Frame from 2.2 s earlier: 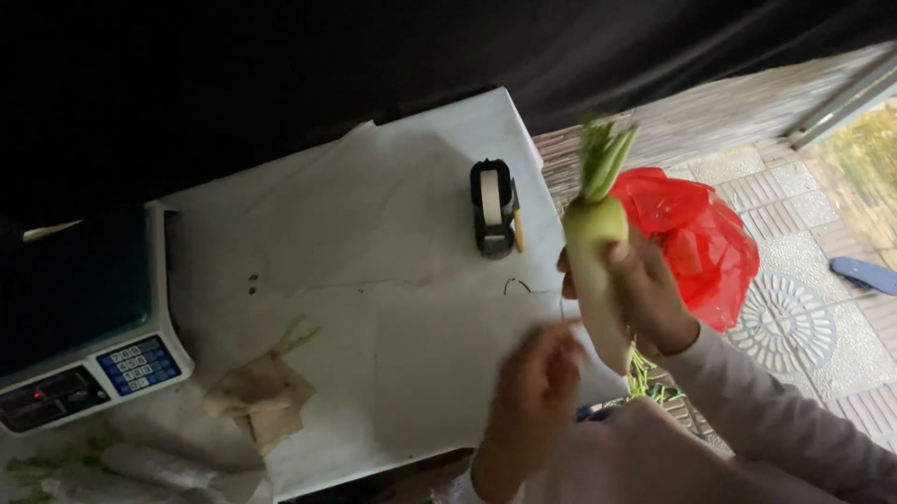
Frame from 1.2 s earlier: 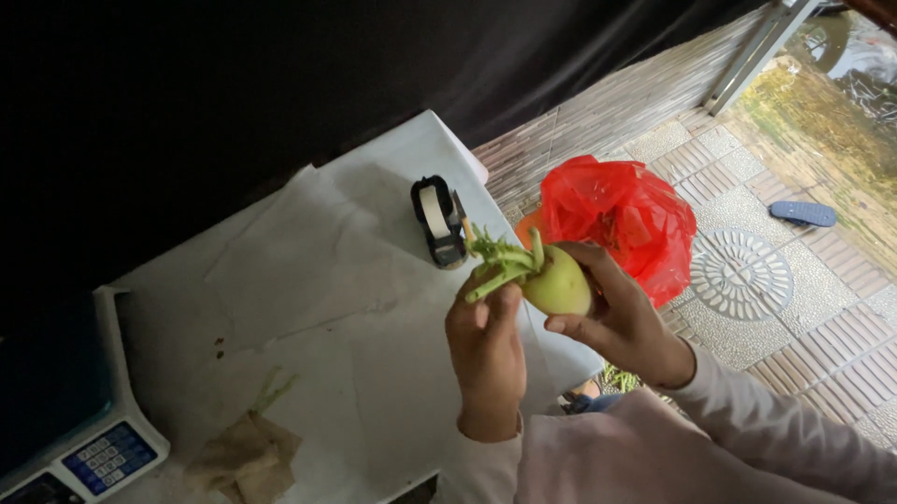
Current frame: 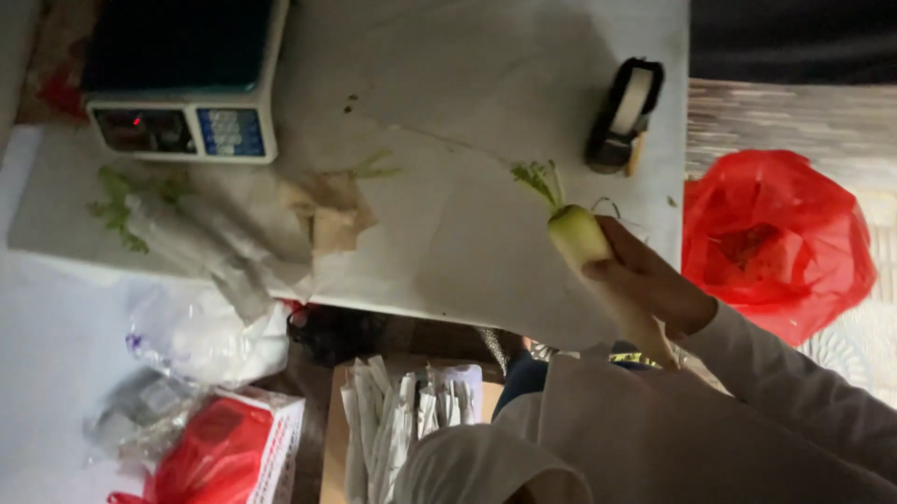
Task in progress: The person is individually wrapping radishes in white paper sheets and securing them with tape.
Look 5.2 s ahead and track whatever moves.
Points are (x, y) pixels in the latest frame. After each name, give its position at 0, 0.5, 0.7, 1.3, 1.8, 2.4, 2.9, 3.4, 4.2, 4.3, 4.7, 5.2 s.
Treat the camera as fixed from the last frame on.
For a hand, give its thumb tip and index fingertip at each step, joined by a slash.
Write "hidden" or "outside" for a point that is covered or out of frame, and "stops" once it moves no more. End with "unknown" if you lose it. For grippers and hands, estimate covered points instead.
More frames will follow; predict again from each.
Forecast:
white radish with green stems: (600, 269) (511, 281) (497, 285) (468, 288) (480, 273) (503, 262) (485, 273) (517, 256) (526, 271) (522, 271) (534, 271) (548, 272)
white paper sheet: (526, 273) (526, 273) (549, 248) (528, 249) (538, 241) (534, 232) (533, 239) (535, 211) (549, 219) (548, 217) (562, 219) (574, 218)
left hand: (494, 299)/(508, 346) (476, 346)/(478, 342) (538, 347)/(528, 332) (525, 323)/(532, 339) (530, 309)/(529, 310) (474, 266)/(475, 264) (472, 278)/(481, 259) (510, 272)/(515, 251) (500, 296)/(498, 275) (499, 277)/(501, 263) (521, 284)/(533, 261) (530, 283)/(544, 260)
right hand: (584, 265)/(571, 220) (502, 298)/(485, 251) (491, 301)/(476, 255) (468, 303)/(465, 270) (496, 288)/(497, 279) (538, 281)/(533, 260) (549, 296)/(546, 288) (594, 279)/(596, 276) (611, 263)/(616, 263) (609, 262)/(615, 264) (620, 270)/(623, 271) (625, 286)/(630, 285)

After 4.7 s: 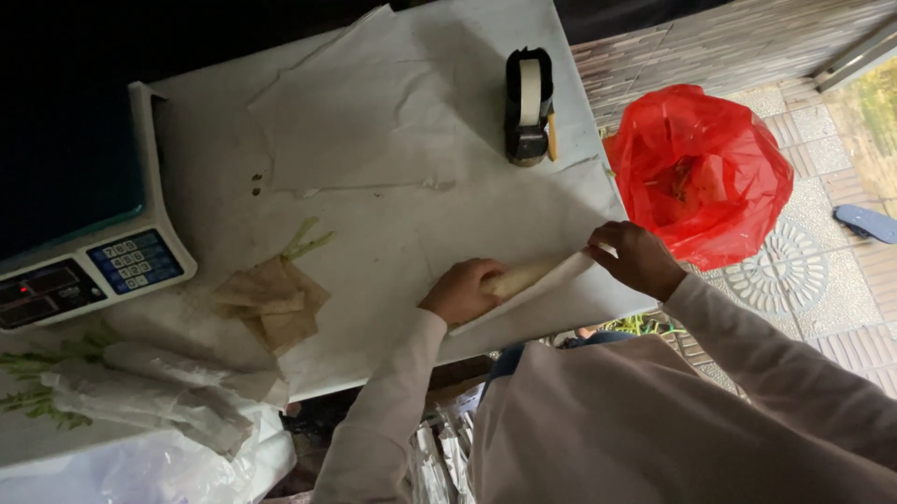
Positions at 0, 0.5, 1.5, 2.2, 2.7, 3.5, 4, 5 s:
white radish with green stems: (510, 281) (524, 278) (528, 279) (545, 280) (526, 241) (664, 215) (740, 202) (759, 222)
white paper sheet: (521, 235) (535, 230) (573, 195) (667, 197) stops
small knife with yellow handle: (552, 129) (552, 129) (552, 129) (552, 129) (564, 115) (896, 93) outside outside
left hand: (503, 299)/(505, 272) (512, 295)/(516, 267) (493, 300)/(495, 297) (545, 299)/(542, 271) (525, 261)/(533, 222) (698, 247)/(662, 202) (772, 238)/(740, 182) (786, 251)/(770, 193)
right hand: (589, 249)/(592, 249) (600, 263)/(603, 261) (633, 297)/(608, 275) (584, 193)/(589, 188) (554, 150)/(561, 134) (763, 189)/(788, 108) (874, 251)/(847, 158) (890, 240)/(836, 181)

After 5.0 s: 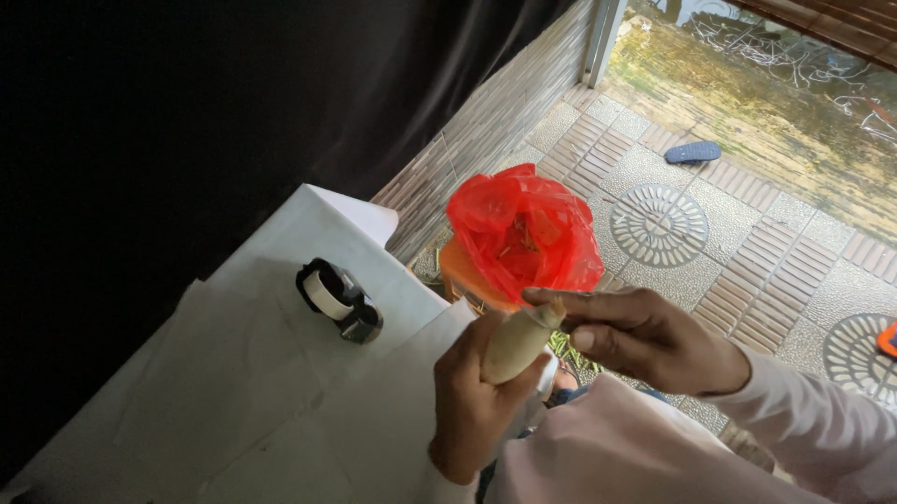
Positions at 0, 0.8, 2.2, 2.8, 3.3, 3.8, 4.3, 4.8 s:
white radish with green stems: (514, 346) (508, 343) (384, 401) (400, 389) (382, 445) (436, 401) (444, 420) (443, 421)
white paper sheet: (406, 399) (406, 399) (406, 399) (406, 399) (406, 399) (406, 399) (403, 415) (392, 418)
small knife with yellow handle: (568, 321) (554, 316) (416, 278) (406, 294) stops
left hand: (547, 358)/(508, 318) (539, 350)/(503, 322) (418, 407)/(386, 382) (426, 397)/(394, 372) (428, 427)/(355, 343) (476, 433)/(471, 432) (491, 444)/(487, 432) (457, 424)/(460, 422)
right hand: (579, 341)/(529, 301) (569, 329)/(520, 308) (436, 304)/(428, 285) (415, 345)/(404, 353) (433, 419)/(403, 377) (479, 393)/(456, 370) (485, 407)/(459, 385) (484, 401)/(468, 394)

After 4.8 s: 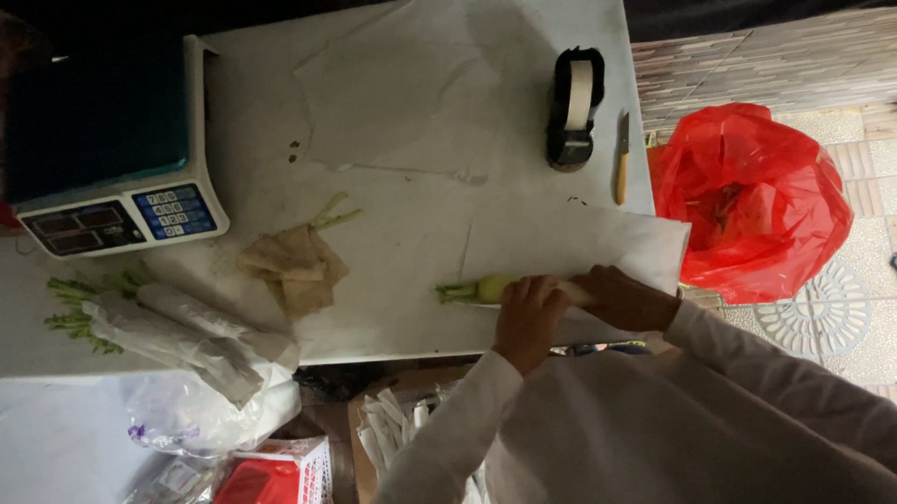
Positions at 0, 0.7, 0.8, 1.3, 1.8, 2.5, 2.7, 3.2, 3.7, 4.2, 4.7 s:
white radish with green stems: (540, 290) (555, 302) (551, 302) (548, 298) (549, 299) (555, 299) (554, 298) (554, 276) (553, 271) (555, 289) (550, 292)
white paper sheet: (575, 255) (598, 263) (599, 260) (584, 255) (591, 257) (607, 261) (594, 261) (587, 272) (581, 278) (584, 267) (589, 264)
left hand: (561, 302)/(564, 303) (545, 300)/(553, 286) (542, 313)/(551, 291) (535, 312)/(538, 294) (530, 313)/(530, 306) (536, 316)/(533, 292) (537, 311)/(539, 285) (542, 293)/(539, 265) (535, 288)/(537, 257) (539, 309)/(541, 281) (542, 336)/(524, 313)
right hand: (582, 305)/(570, 288) (631, 323)/(621, 314) (630, 324)/(620, 316) (642, 313)/(628, 306) (646, 293)/(644, 292) (574, 358)/(579, 328) (581, 358)/(579, 322) (589, 352)/(588, 316) (592, 323)/(585, 309) (606, 318)/(603, 310) (604, 314)/(606, 310)

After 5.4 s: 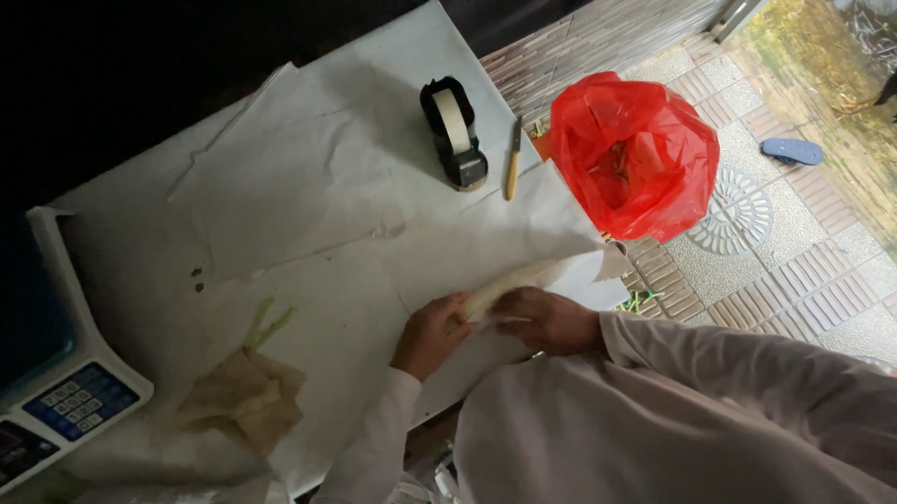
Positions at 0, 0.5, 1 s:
right hand: (512, 331)/(495, 324) (491, 328)/(474, 316) (484, 319)/(466, 287)

